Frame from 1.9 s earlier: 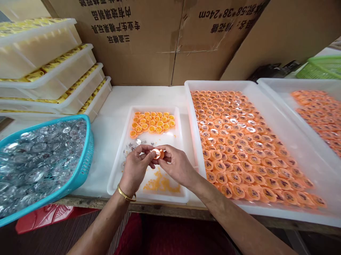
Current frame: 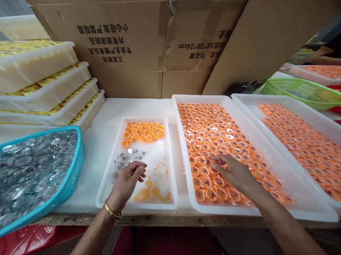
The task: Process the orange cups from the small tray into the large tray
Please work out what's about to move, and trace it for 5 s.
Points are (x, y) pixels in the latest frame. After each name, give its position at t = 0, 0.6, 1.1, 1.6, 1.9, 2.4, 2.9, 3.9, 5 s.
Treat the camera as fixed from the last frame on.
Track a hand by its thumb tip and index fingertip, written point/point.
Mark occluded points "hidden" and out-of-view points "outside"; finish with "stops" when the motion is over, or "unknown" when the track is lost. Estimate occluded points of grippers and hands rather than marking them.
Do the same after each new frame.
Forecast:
orange cup with yellow insert: hidden (149, 138) (151, 150) (151, 153) (149, 155) (156, 154) (156, 154) (164, 146) (157, 152)
left hand: (144, 165)/(146, 167) (131, 164)/(135, 166) (132, 164)/(136, 166) (148, 151)/(150, 150) (147, 151)/(148, 155) (144, 165)/(143, 167) (142, 150)/(143, 152) (151, 153)/(151, 150) (146, 157)/(145, 153)
right hand: (214, 162)/(211, 159) (151, 139)/(148, 135) (150, 154)/(151, 147) (156, 151)/(154, 151) (153, 152)/(153, 155) (162, 156)/(162, 159) (162, 159)/(161, 159) (166, 151)/(168, 152) (161, 156)/(163, 157)

